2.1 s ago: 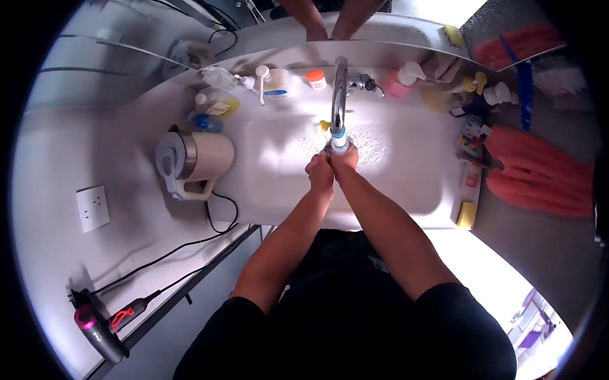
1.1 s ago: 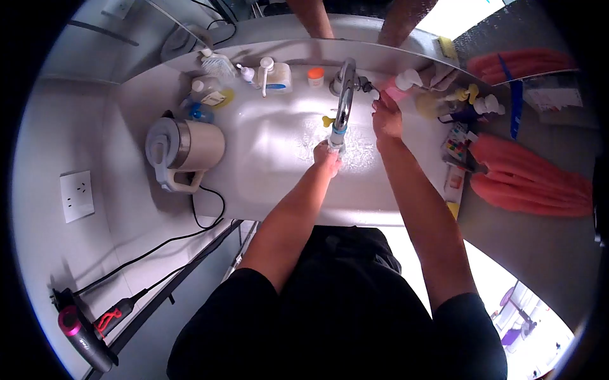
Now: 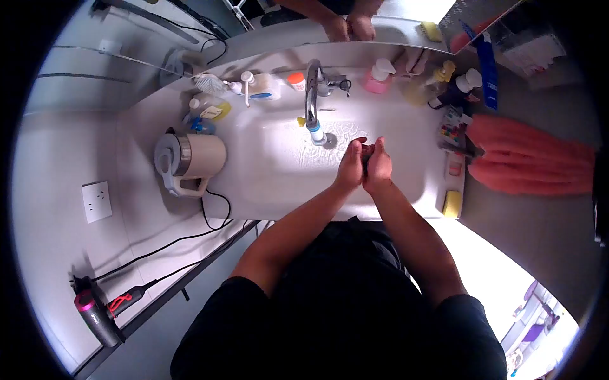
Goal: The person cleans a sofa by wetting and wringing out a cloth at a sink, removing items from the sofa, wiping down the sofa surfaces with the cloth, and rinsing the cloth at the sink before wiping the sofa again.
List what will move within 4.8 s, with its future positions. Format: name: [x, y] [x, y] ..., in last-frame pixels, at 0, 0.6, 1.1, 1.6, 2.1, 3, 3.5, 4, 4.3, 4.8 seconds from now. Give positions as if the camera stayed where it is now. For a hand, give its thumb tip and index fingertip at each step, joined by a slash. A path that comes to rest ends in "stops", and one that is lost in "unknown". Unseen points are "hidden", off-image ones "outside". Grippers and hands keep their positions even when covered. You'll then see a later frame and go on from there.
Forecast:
gray-green cleaning cloth: [366, 155] [379, 156] [388, 152] [393, 147] [407, 156] [373, 153] [389, 159] [388, 140] [380, 130] [384, 144]
left hand: [355, 142]/[366, 139] [370, 149]/[375, 146] [381, 149]/[377, 137] [357, 149]/[346, 152] [388, 154]/[397, 131] [353, 143]/[327, 149] [357, 150]/[355, 145] [374, 146]/[372, 137] [375, 149]/[371, 136] [368, 138]/[361, 123]
right hand: [380, 141]/[366, 147] [394, 131]/[392, 145] [402, 140]/[387, 129] [446, 140]/[429, 130] [426, 149]/[411, 128] [395, 153]/[398, 141] [405, 140]/[411, 135] [402, 139]/[392, 132] [398, 151]/[396, 120] [383, 150]/[391, 146]

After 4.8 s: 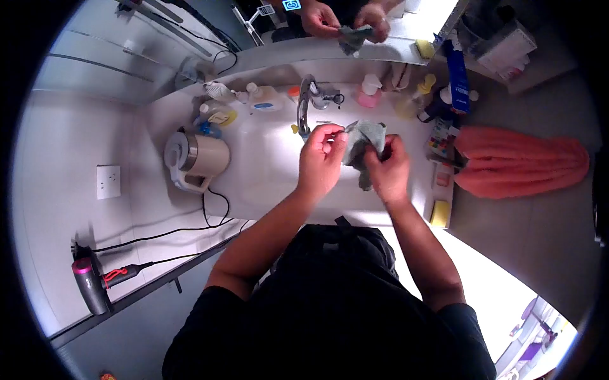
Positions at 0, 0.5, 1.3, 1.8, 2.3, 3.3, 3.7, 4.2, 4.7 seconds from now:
gray-green cleaning cloth: [364, 146] [353, 147] [355, 179] [354, 167] [362, 168] [362, 152] [365, 135] [335, 171] [350, 171]
left hand: [347, 139]/[342, 127] [332, 136]/[328, 131] [359, 187]/[356, 191] [351, 167]/[349, 162] [360, 164]/[358, 177] [350, 154]/[348, 154] [356, 146]/[357, 116] [334, 181]/[333, 168] [350, 175]/[347, 163]
right hand: [364, 152]/[372, 150] [358, 161]/[359, 150] [366, 178]/[363, 166] [352, 178]/[355, 181] [373, 176]/[369, 162] [362, 158]/[363, 158] [362, 144]/[364, 125] [362, 188]/[371, 167] [353, 173]/[356, 156]

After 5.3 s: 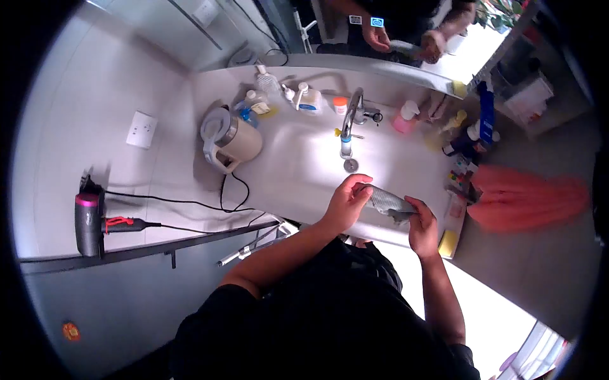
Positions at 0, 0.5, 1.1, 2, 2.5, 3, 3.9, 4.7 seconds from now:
gray-green cleaning cloth: [388, 203] [423, 278] [484, 373] outside hidden hidden hidden hidden
left hand: [372, 192]/[374, 185] [436, 285]/[438, 278] [482, 375]/[490, 373] [526, 377]/[525, 379] unknown
right hand: [412, 215]/[407, 199] [422, 284]/[430, 276] [485, 376]/[487, 372] outside unknown

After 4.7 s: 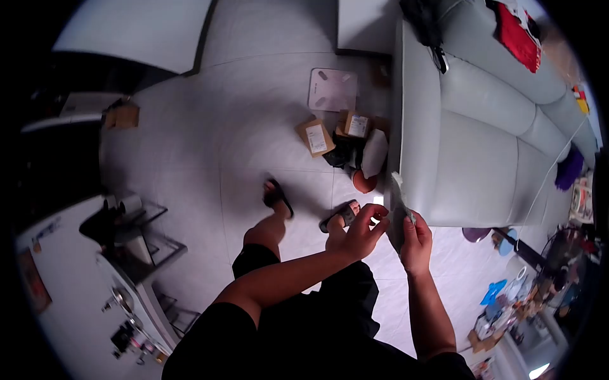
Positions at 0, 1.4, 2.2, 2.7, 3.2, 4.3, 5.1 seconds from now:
gray-green cleaning cloth: [398, 214] [396, 30] [396, 69] [392, 61] [400, 57] [392, 120] [396, 97]
left hand: [386, 219]/[385, 213] [398, 35]/[406, 39] [401, 78]/[402, 68] [397, 58]/[400, 58] [408, 70]/[409, 54] [400, 126]/[406, 111] [395, 85]/[400, 93]
right hand: [409, 217]/[400, 210] [408, 101]/[413, 90] [388, 105]/[390, 83] [394, 103]/[397, 90] [391, 103]/[399, 93] [385, 101]/[400, 77] [391, 99]/[402, 83]

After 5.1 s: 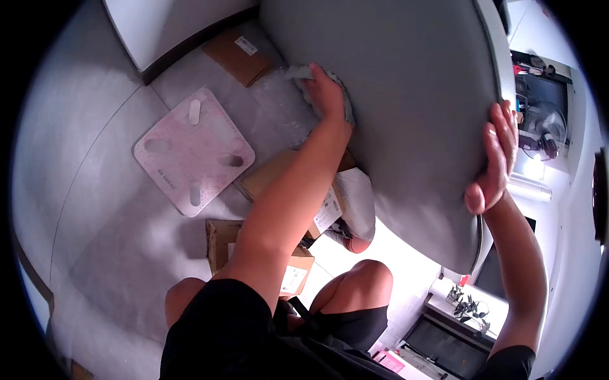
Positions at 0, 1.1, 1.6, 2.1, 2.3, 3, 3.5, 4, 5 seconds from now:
gray-green cleaning cloth: [321, 87] [437, 204] [421, 242] [395, 221] [400, 232] [426, 255] [388, 232] [438, 269] [478, 163]
left hand: [313, 68]/[317, 74] [432, 233]/[440, 210] [465, 117]/[396, 60] [475, 129]/[398, 61] [469, 122]/[397, 55] [475, 119]/[402, 55] [467, 120]/[393, 63] [459, 128]/[384, 54] [394, 74]/[348, 49]
right hand: [473, 187]/[480, 122] [407, 240]/[415, 203] [416, 235]/[402, 224] [379, 207]/[380, 190] [388, 209]/[377, 202] [433, 243]/[412, 237] [350, 205]/[336, 189] [424, 269]/[430, 252] [462, 183]/[516, 138]

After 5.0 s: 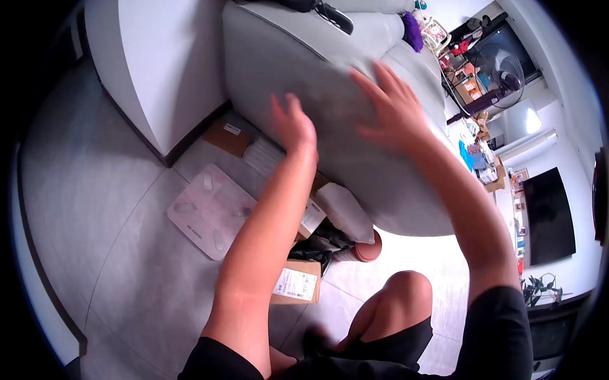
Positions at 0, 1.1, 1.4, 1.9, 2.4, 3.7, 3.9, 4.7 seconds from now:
gray-green cleaning cloth: [354, 103] [272, 44] [352, 104] [460, 195] [471, 177] [482, 205] [461, 210] [444, 187]
left hand: [290, 94]/[275, 97] [304, 93]/[291, 94] [302, 95]/[290, 96] [406, 101]/[394, 63] [409, 110]/[409, 85] [480, 193]/[476, 192] [461, 204]/[457, 205] [452, 173]/[453, 179]
right hand: [364, 123]/[356, 71] [262, 49]/[269, 5] [367, 133]/[368, 77] [459, 209]/[473, 173] [471, 190]/[469, 162] [482, 217]/[480, 213] [463, 216]/[459, 212] [436, 195]/[433, 199]

